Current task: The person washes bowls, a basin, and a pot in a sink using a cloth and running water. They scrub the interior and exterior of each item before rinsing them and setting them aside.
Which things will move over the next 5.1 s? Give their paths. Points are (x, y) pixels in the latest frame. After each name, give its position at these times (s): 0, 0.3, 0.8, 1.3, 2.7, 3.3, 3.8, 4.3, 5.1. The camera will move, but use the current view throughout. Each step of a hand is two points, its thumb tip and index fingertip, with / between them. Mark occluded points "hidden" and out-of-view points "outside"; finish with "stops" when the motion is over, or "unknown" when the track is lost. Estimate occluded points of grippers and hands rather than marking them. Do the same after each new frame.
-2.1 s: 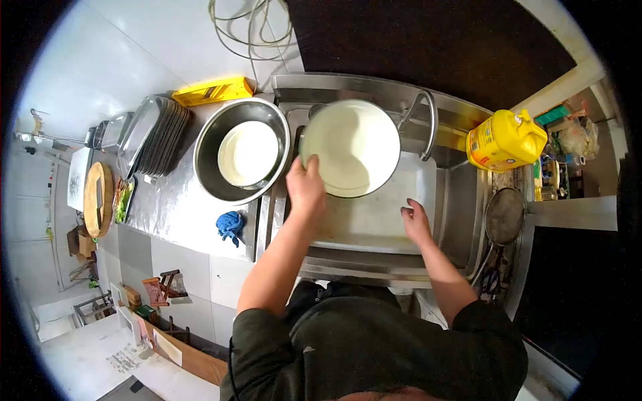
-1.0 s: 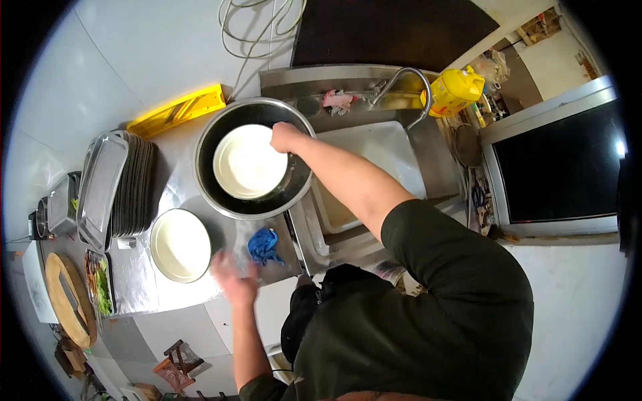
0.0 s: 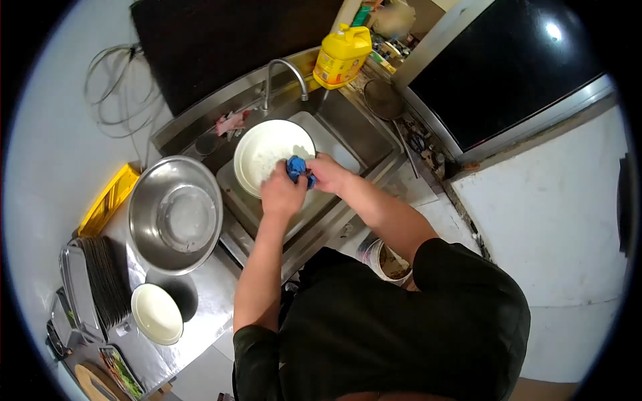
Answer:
green bowl with cream interior: (271, 157) (303, 161) (310, 151) (299, 136) (170, 194) (161, 177) (169, 175) (160, 190) (155, 204)
blue cloth: (298, 169) (327, 166) (288, 149) (306, 156) (168, 173) (185, 194) (173, 207) (177, 170) (164, 189)
left hand: (301, 177)/(283, 162) (333, 168)/(318, 156) (297, 154)/(281, 141) (313, 161)/(307, 145) (169, 173)/(162, 173) (187, 206)/(190, 189) (172, 221)/(178, 210) (183, 182)/(178, 165) (160, 190)/(154, 189)
right hand: (300, 164)/(292, 159) (327, 165)/(319, 164) (327, 152)/(316, 148) (317, 125)/(305, 133) (189, 159)/(181, 175) (181, 146)/(175, 159) (181, 149)/(184, 150) (183, 163)/(183, 163) (171, 196)/(176, 171)

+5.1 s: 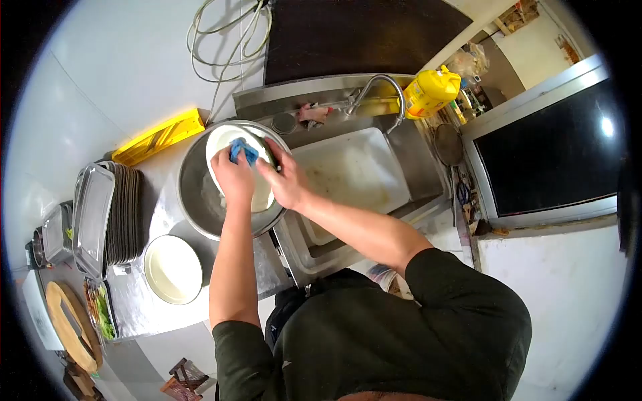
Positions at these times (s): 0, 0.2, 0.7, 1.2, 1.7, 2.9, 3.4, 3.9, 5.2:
green bowl with cream interior: (241, 165) (232, 165) (243, 150) (243, 177) (222, 173) (253, 167) (244, 170) (299, 151) (367, 150)
blue cloth: (243, 151) (245, 151) (240, 172) (198, 158) (253, 139) (213, 176) (201, 147) (233, 201) (231, 199)
left hand: (240, 152)/(232, 147) (252, 153)/(243, 142) (246, 179)/(242, 161) (203, 158)/(209, 155) (259, 152)/(255, 138) (212, 177)/(207, 174) (202, 147)/(198, 141) (233, 180)/(222, 179) (345, 134)/(348, 147)
right hand: (260, 163)/(268, 140) (250, 160)/(259, 139) (252, 118)/(251, 132) (254, 134)/(249, 144) (261, 128)/(250, 138) (278, 140)/(278, 154) (256, 150)/(270, 157) (328, 130)/(324, 144) (357, 92)/(359, 97)

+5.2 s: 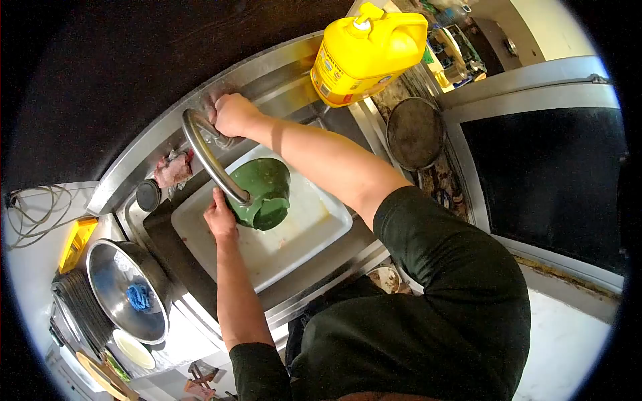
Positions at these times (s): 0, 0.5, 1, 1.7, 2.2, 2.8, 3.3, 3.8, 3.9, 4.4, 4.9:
green bowl with cream interior: (260, 193) (256, 196) (270, 205) (227, 201) (273, 191) (262, 183) (254, 207) (249, 195) (258, 203) (258, 193) (249, 203)
left hand: (215, 188)/(230, 197) (214, 189)/(225, 199) (238, 179)/(237, 177) (199, 226)/(216, 213) (237, 196)/(235, 186) (263, 199)/(232, 187) (232, 173)/(218, 162) (204, 205)/(223, 203) (213, 192)/(223, 200) (221, 203)/(213, 196) (206, 207)/(221, 217)
right hand: (210, 115)/(223, 116) (221, 115)/(227, 115) (263, 169)/(273, 181) (240, 167)/(235, 176) (310, 167)/(294, 175) (292, 160)/(290, 182) (265, 184)/(272, 195) (277, 156)/(263, 163) (257, 167)/(257, 175) (298, 166)/(280, 165) (246, 161)/(251, 163)

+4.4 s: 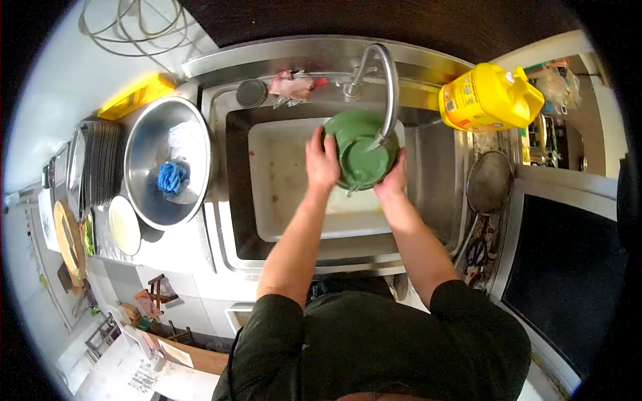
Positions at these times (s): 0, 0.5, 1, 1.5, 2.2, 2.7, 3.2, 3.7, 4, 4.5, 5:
green bowl with cream interior: (361, 149) (345, 154) (361, 146) (342, 140) (350, 145) (360, 148) (349, 154) (353, 163) (341, 168) (361, 155) (322, 192)
left hand: (330, 136)/(320, 128) (312, 132)/(311, 151) (375, 140)/(362, 114) (312, 144)/(320, 147) (370, 176)/(372, 166) (364, 190)/(368, 181) (356, 192)/(356, 187) (352, 206)/(344, 202) (331, 154)/(317, 170) (345, 154)/(347, 161) (317, 241)/(321, 234)
right hand: (404, 149)/(387, 140) (364, 119)/(361, 125) (393, 126)/(386, 144) (385, 149)/(368, 144) (376, 147)/(371, 140) (377, 168)/(377, 155) (375, 163)/(359, 160) (388, 159)/(368, 153) (367, 130)/(353, 135) (383, 156)/(374, 150) (370, 187)/(368, 183)

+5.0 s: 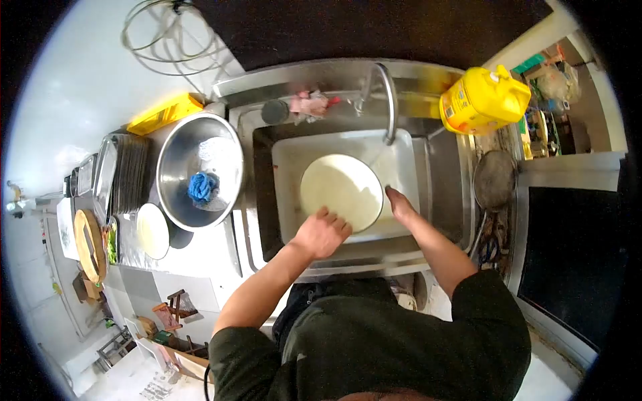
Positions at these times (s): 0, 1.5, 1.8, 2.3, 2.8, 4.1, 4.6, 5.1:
green bowl with cream interior: (341, 192) (147, 226) stops
blue cloth: (203, 186) (203, 186) (203, 186) (203, 186) (203, 186) (272, 210) (247, 174) (230, 148)
stainless steel basin: (200, 171) (228, 187) (235, 187) (247, 191) (249, 188) (240, 195) (242, 185) (241, 186)
left hand: (338, 235)/(342, 229) (191, 202)/(193, 205) (191, 212)/(196, 210) (209, 226)/(212, 223) (202, 217)/(212, 223) (194, 216)/(207, 223) (189, 213)/(206, 215) (185, 219)/(204, 215)
right hand: (384, 191)/(381, 189) (255, 202)/(262, 201) (383, 162)/(381, 162) (379, 74)/(370, 75) (375, 129)/(376, 124) (279, 213)/(282, 209) (219, 186)/(220, 183) (229, 153)/(227, 141)

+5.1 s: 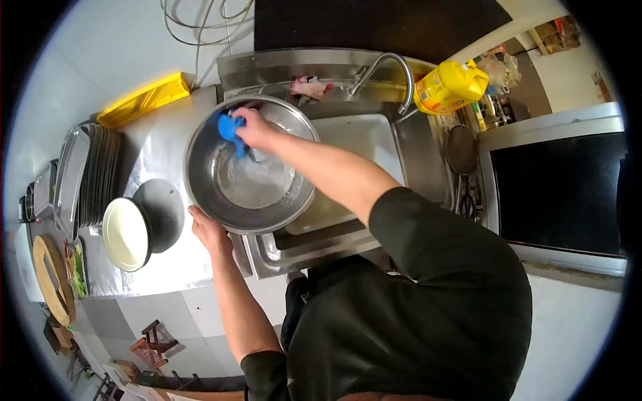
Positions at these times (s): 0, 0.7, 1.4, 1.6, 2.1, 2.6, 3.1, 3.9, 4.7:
blue cloth: (231, 129) (298, 175) (288, 188) (262, 131) (198, 177) (220, 214) (294, 168) hidden hidden
stainless steel basin: (254, 164) (248, 166) (251, 167) (253, 169) (251, 166) (255, 174) (261, 172) (365, 134) (373, 132)
left hand: (190, 208)/(210, 203) (204, 205)/(210, 206) (203, 205)/(206, 201) (205, 204)/(207, 203) (204, 202)/(207, 207) (186, 195)/(202, 198) (209, 201)/(212, 195) (354, 164)/(346, 149) (377, 171)/(368, 158)
right hand: (236, 131)/(233, 119) (295, 162)/(292, 157) (300, 187)/(294, 184) (280, 137)/(277, 134) (208, 181)/(206, 168) (226, 219)/(215, 218) (300, 162)/(302, 157) (304, 180)/(299, 169) (290, 179)/(284, 168)

